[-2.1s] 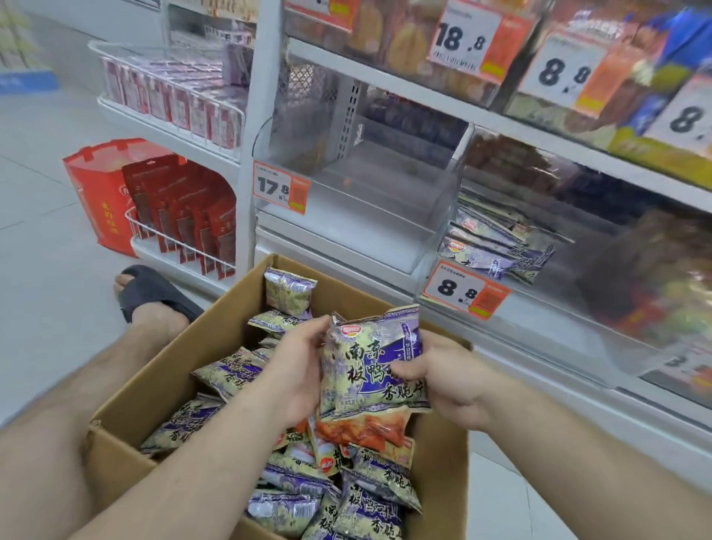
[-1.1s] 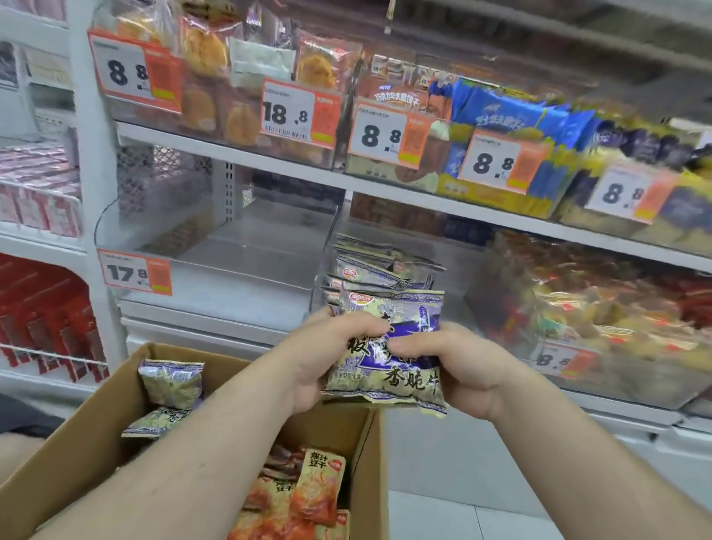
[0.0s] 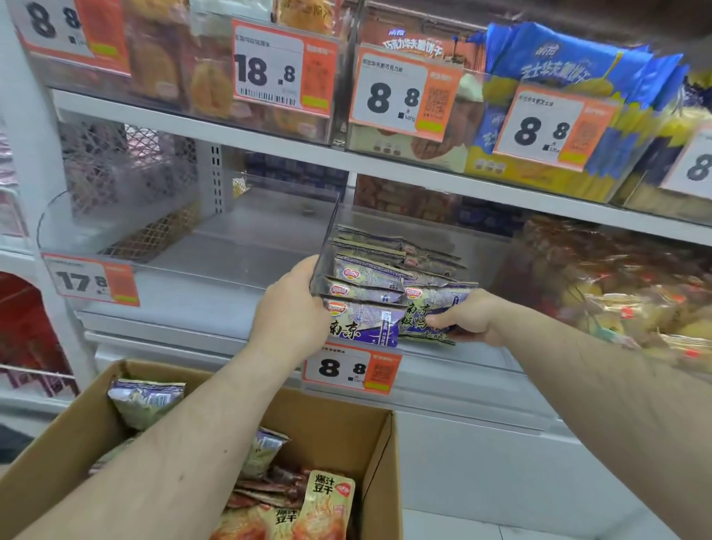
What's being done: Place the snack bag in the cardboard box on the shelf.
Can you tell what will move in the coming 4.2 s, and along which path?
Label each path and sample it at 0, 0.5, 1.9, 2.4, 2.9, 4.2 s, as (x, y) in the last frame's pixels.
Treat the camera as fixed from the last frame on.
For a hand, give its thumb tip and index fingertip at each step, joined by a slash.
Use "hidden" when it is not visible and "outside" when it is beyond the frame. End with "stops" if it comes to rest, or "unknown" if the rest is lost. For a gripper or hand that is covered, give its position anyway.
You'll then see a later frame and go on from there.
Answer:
purple and cream snack bag: hidden hidden (221, 530) outside outside (406, 372)
purple and cream snack bag: outside outside outside outside outside (444, 509)
left hand: (313, 295)/(334, 265) (315, 295)/(329, 256) (193, 532)/outside outside outside (440, 398)/(389, 348)
right hand: (426, 325)/(434, 319) (435, 320)/(434, 314) outside outside outside (425, 439)/(389, 369)

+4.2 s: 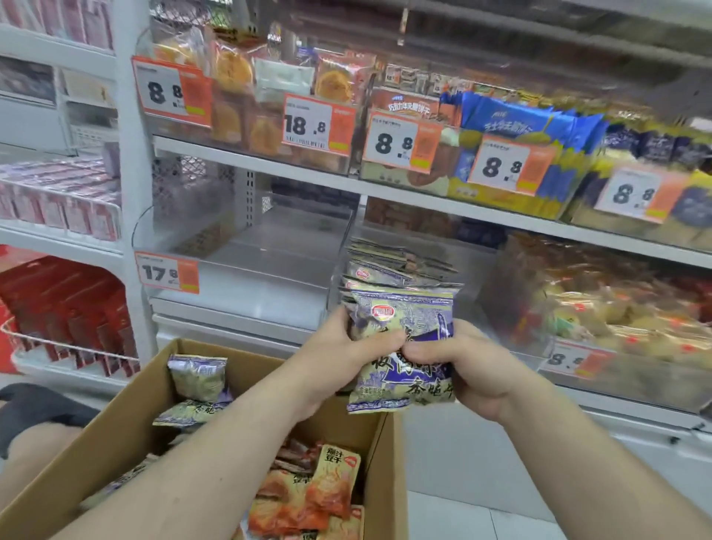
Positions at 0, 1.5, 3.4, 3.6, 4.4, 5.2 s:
purple and cream snack bag: (398, 334) (431, 309) hidden hidden hidden hidden
purple and cream snack bag: (403, 354) (434, 322) stops
purple and cream snack bag: hidden hidden (191, 514) (194, 511) (204, 452) (362, 372)
purple and cream snack bag: hidden hidden hidden outside (277, 431) (360, 389)
left hand: (414, 335)/(386, 314) (381, 339)/(387, 308) (198, 513)/(184, 490) (197, 510)/(180, 489) (207, 445)/(209, 423) (360, 411)/(361, 342)
right hand: (406, 363)/(385, 328) (434, 333)/(459, 334) unknown

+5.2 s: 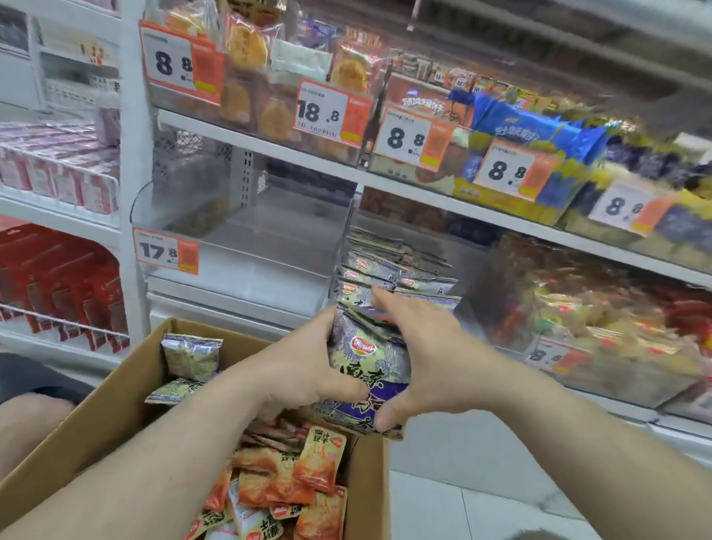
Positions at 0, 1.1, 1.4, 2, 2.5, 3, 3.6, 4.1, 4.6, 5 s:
purple and cream snack bag: (367, 362) (454, 263) (444, 265) (460, 279) (456, 280) hidden hidden hidden hidden hidden
purple and cream snack bag: (368, 379) (454, 263) (444, 265) (461, 282) (458, 283) hidden hidden hidden hidden hidden
purple and cream snack bag: (259, 392) (259, 392) (259, 392) (259, 392) (259, 392) (259, 392) (243, 406) (161, 429) (140, 431) (192, 441)
purple and cream snack bag: (191, 356) (191, 356) (191, 356) (191, 356) (191, 356) (191, 356) (191, 356) (191, 356) (193, 353) (199, 378)
left hand: (364, 399)/(366, 333) (422, 340)/(408, 335) (413, 335)/(398, 329) (415, 337)/(403, 336) (421, 323)/(430, 304) (246, 386)/(248, 364) (182, 425)/(178, 424) (173, 433)/(156, 420) (147, 442)/(139, 409) (194, 438)/(197, 403)
right hand: (371, 426)/(366, 283) (474, 264)/(470, 248) (464, 263)/(457, 259) (451, 295)/(465, 273) (470, 275)/(470, 270) (284, 347)/(274, 351) (271, 416)/(272, 414) (206, 415)/(201, 400) (204, 352)/(212, 351) (238, 398)/(230, 388)

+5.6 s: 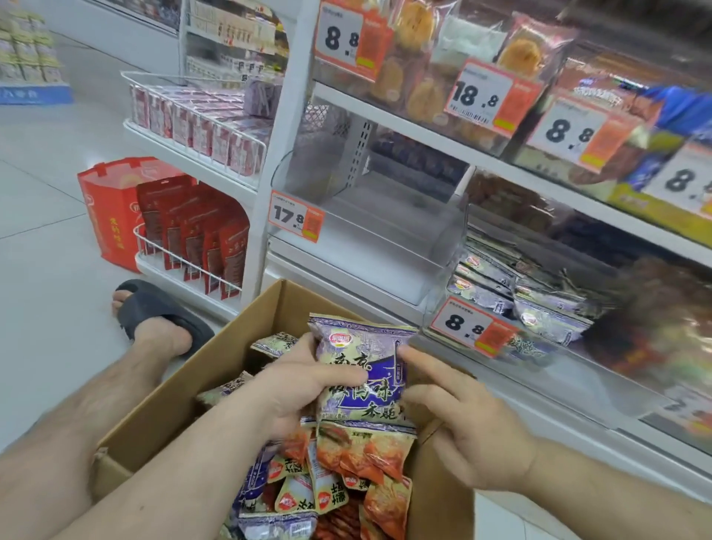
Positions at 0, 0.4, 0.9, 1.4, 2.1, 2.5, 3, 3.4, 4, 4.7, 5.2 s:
purple and cream snack bag: (360, 382) (463, 388) (588, 374) (661, 309) (597, 318) (589, 328) (590, 332) (608, 328) hidden hidden hidden
purple and cream snack bag: (362, 371) (458, 393) (578, 379) (659, 316) (596, 324) (588, 334) (587, 338) (602, 331) stops
purple and cream snack bag: (276, 345) (276, 345) (276, 345) (276, 345) (276, 345) (276, 345) (276, 345) (276, 345) (286, 350) (290, 369) (264, 388)
left hand: (368, 386)/(352, 348) (456, 417)/(462, 349) (576, 404)/(586, 324) (567, 366)/(560, 329) (525, 337)/(540, 331) (524, 339)/(540, 331) (536, 338)/(552, 325) (410, 355)/(422, 345) (267, 373)/(272, 369) (287, 367)/(294, 369) (269, 383)/(259, 371)
right hand: (439, 417)/(405, 392) (463, 435)/(448, 328) (578, 412)/(565, 319) (672, 308)/(675, 286) (591, 334)/(599, 296) (579, 344)/(599, 314) (602, 331)/(602, 311) (490, 312)/(479, 316) (299, 368)/(306, 353) (324, 374)/(330, 384) (305, 363)/(307, 383)

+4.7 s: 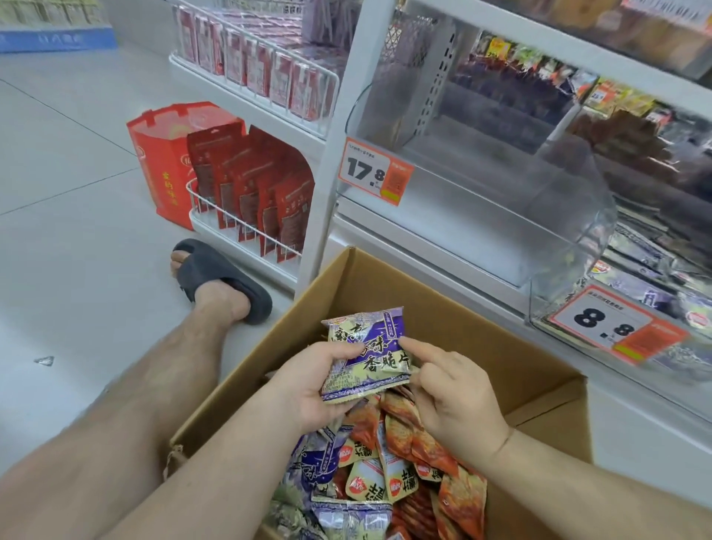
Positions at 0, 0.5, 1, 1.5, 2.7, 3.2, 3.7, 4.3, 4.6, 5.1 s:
purple and cream snack bag: (366, 354) (336, 367) (323, 355) (413, 386) outside outside outside outside outside hidden
purple and cream snack bag: (367, 350) (369, 348) (408, 350) (488, 394) outside outside outside outside outside outside
left hand: (368, 357)/(375, 358) (346, 371)/(331, 353) (330, 368)/(325, 344) (437, 426)/(438, 354) outside (699, 378)/outside (704, 383)/outside outside (707, 381)/outside (609, 396)/(636, 365)
right hand: (413, 369)/(422, 383) (373, 340)/(374, 361) (417, 356)/(416, 348) (507, 408)/(494, 374) outside outside outside outside outside outside

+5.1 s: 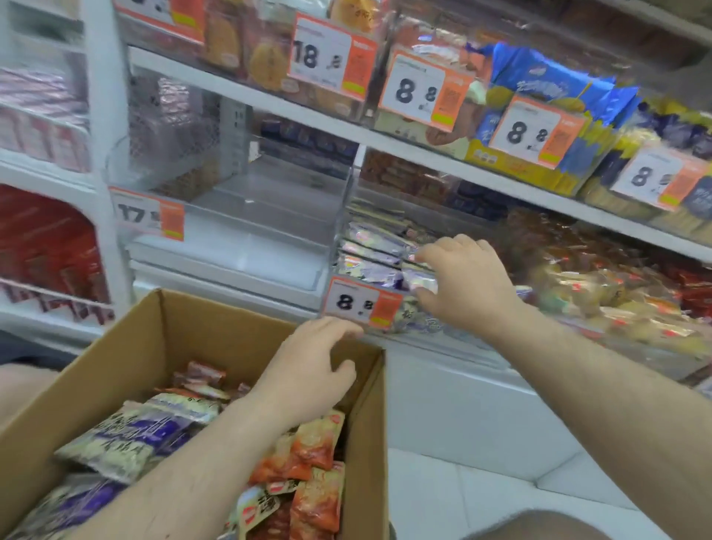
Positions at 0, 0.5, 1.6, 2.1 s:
purple and cream snack bag: (466, 311) (455, 323) hidden hidden
purple and cream snack bag: outside outside (103, 433) (37, 415)
purple and cream snack bag: (128, 438) hidden hidden (127, 458)
left hand: (348, 358)/(365, 328) (141, 441)/(153, 415) (109, 422)/(87, 398) (46, 402)/(13, 382)
right hand: (416, 289)/(419, 261) outside/(230, 503) (222, 410)/(217, 406) (128, 435)/(150, 458)

